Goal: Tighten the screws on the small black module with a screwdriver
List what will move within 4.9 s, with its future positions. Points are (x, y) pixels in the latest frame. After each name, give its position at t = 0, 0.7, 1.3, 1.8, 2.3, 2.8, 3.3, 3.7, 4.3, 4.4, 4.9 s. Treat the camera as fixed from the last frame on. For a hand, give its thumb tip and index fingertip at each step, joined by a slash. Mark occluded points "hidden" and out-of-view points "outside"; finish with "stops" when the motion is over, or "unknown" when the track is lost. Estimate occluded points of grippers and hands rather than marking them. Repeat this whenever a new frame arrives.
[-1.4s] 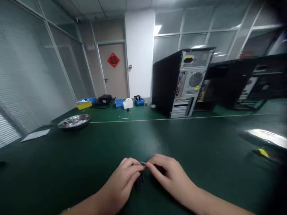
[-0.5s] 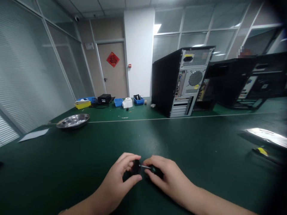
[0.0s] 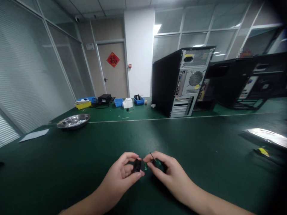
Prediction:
green-handled screwdriver: (157, 164) (157, 170) (157, 170) (157, 189) outside (155, 196) outside (157, 185) (156, 185) (156, 185) (155, 188)
small black module: (137, 166) (139, 172) (140, 174) (136, 165) (137, 168) (136, 167) (136, 166) (140, 176) (140, 175) (141, 174) (139, 172)
tiny green circuit board: (145, 167) (145, 178) hidden hidden hidden outside outside (142, 179) (143, 178) (143, 177) (138, 171)
left hand: (143, 174)/(139, 160) (142, 169)/(145, 164) (143, 170)/(147, 166) (138, 160)/(139, 157) (139, 163)/(140, 159) (138, 164)/(140, 159) (137, 163)/(140, 157) (142, 174)/(147, 165) (142, 175)/(147, 165) (142, 175)/(147, 164) (143, 175)/(147, 160)
right hand: (148, 164)/(144, 165) (145, 172)/(146, 175) (145, 169)/(147, 173) (147, 198)/(142, 203) outside (154, 200)/(138, 202) outside (147, 184)/(146, 178) (146, 182)/(145, 176) (147, 182)/(144, 176) (145, 186)/(139, 175)

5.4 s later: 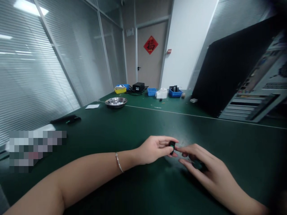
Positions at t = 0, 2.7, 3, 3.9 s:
green-handled screwdriver: (196, 164) outside outside (245, 214)
small black module: (172, 147) (173, 201) (175, 200) (170, 169)
tiny green circuit board: (173, 146) hidden hidden (169, 168)
left hand: (178, 151)/(181, 142) (181, 209)/(181, 194) (181, 207)/(182, 194) (177, 175)/(177, 166)
right hand: (184, 161)/(177, 152) outside outside (247, 201)/(217, 203)

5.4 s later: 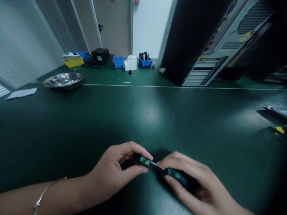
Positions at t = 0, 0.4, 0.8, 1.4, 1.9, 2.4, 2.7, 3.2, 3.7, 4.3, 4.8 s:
small black module: (142, 159) (146, 160) (145, 161) (146, 161) (146, 161) (145, 160) (142, 158) (144, 158) (145, 158) (132, 151) (143, 157)
left hand: (148, 169)/(151, 159) (146, 160)/(150, 159) (146, 158)/(151, 159) (145, 158)/(150, 160) (146, 158)/(151, 160) (147, 161)/(150, 159) (148, 164)/(150, 159) (147, 158)/(154, 156) (148, 161)/(153, 154) (140, 154)/(145, 150) (144, 165)/(153, 155)
right hand: (167, 177)/(157, 169) (168, 177)/(158, 169) (168, 177)/(156, 168) (167, 176)/(156, 168) (167, 176)/(156, 168) (167, 175)/(155, 167) (167, 175)/(157, 167) (167, 175)/(153, 164) (168, 178)/(150, 167) (168, 175)/(153, 162) (168, 175)/(152, 161)

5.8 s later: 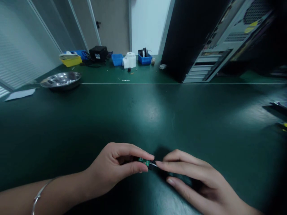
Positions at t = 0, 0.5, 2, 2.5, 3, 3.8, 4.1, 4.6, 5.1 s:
green-handled screwdriver: (174, 175) (173, 174) hidden hidden hidden (177, 170) (176, 167) (174, 197) (176, 192)
small black module: (143, 161) (145, 157) (144, 151) (138, 142) (142, 149) (141, 159) (147, 172) stops
tiny green circuit board: (144, 162) hidden (141, 156) (136, 145) (142, 153) (148, 162) (155, 194) (155, 194) (159, 178)
left hand: (149, 169)/(155, 159) (144, 157)/(150, 157) (142, 161)/(149, 144) (137, 147)/(138, 134) (139, 149)/(148, 145) (145, 165)/(152, 160) (150, 197)/(152, 175) (145, 178)/(153, 171) (143, 182)/(170, 168)

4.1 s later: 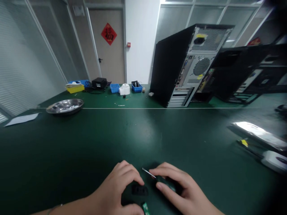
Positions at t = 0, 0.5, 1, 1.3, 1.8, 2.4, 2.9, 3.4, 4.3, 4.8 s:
green-handled screwdriver: (161, 181) (162, 211) (165, 209) (163, 206) (164, 211) (167, 213) (167, 213) (163, 211) (168, 186) (162, 190)
small black module: (139, 190) (141, 191) (139, 188) (140, 190) (138, 181) (146, 195) (147, 193) (143, 183) (136, 173) (133, 174)
tiny green circuit board: (146, 208) (146, 208) (151, 196) (150, 195) (150, 197) (150, 195) (150, 194) (144, 186) (135, 174) (134, 174)
left hand: outside/(144, 192) (138, 197)/(145, 189) (136, 198)/(156, 181) (134, 200)/(151, 185) (134, 193)/(142, 177) (146, 213)/(148, 186) (149, 214)/(149, 185) (147, 188)/(150, 178) (141, 180)/(145, 169) (139, 180)/(142, 173)
right hand: (157, 182)/(149, 174) (152, 214)/(154, 209) (159, 207)/(149, 198) (158, 206)/(151, 196) (156, 201)/(149, 190) (161, 200)/(151, 186) (161, 211)/(150, 186) outside/(142, 182) (159, 191)/(151, 170) (161, 193)/(147, 175)

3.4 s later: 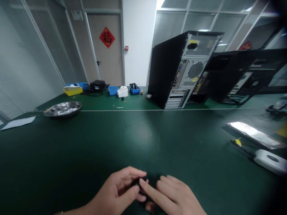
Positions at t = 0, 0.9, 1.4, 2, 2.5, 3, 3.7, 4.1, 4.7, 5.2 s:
green-handled screwdriver: (160, 210) (165, 186) (159, 189) (160, 192) (160, 189) (160, 189) (160, 190) (161, 190) (160, 191) (162, 184)
small black module: (141, 183) (134, 173) (131, 175) (133, 179) (130, 168) (138, 176) (133, 177) (132, 177) (133, 178) (136, 184)
tiny green circuit board: (142, 187) (133, 175) (132, 175) (133, 179) (127, 170) (137, 180) (133, 177) (133, 177) (134, 178) (136, 182)
left hand: (144, 188)/(148, 179) (138, 180)/(143, 170) (137, 181)/(140, 174) (141, 187)/(142, 179) (130, 172)/(133, 161) (136, 181)/(142, 171) (136, 182)/(143, 175) (138, 179)/(143, 176) (138, 180)/(143, 176) (135, 184)/(136, 181)
right hand: (153, 214)/(140, 182) (156, 190)/(149, 170) (158, 192)/(145, 175) (156, 196)/(143, 182) (158, 192)/(145, 177) (158, 192)/(145, 177) (156, 193)/(144, 181) (158, 196)/(145, 180) (155, 193)/(142, 178) (158, 185)/(147, 171)

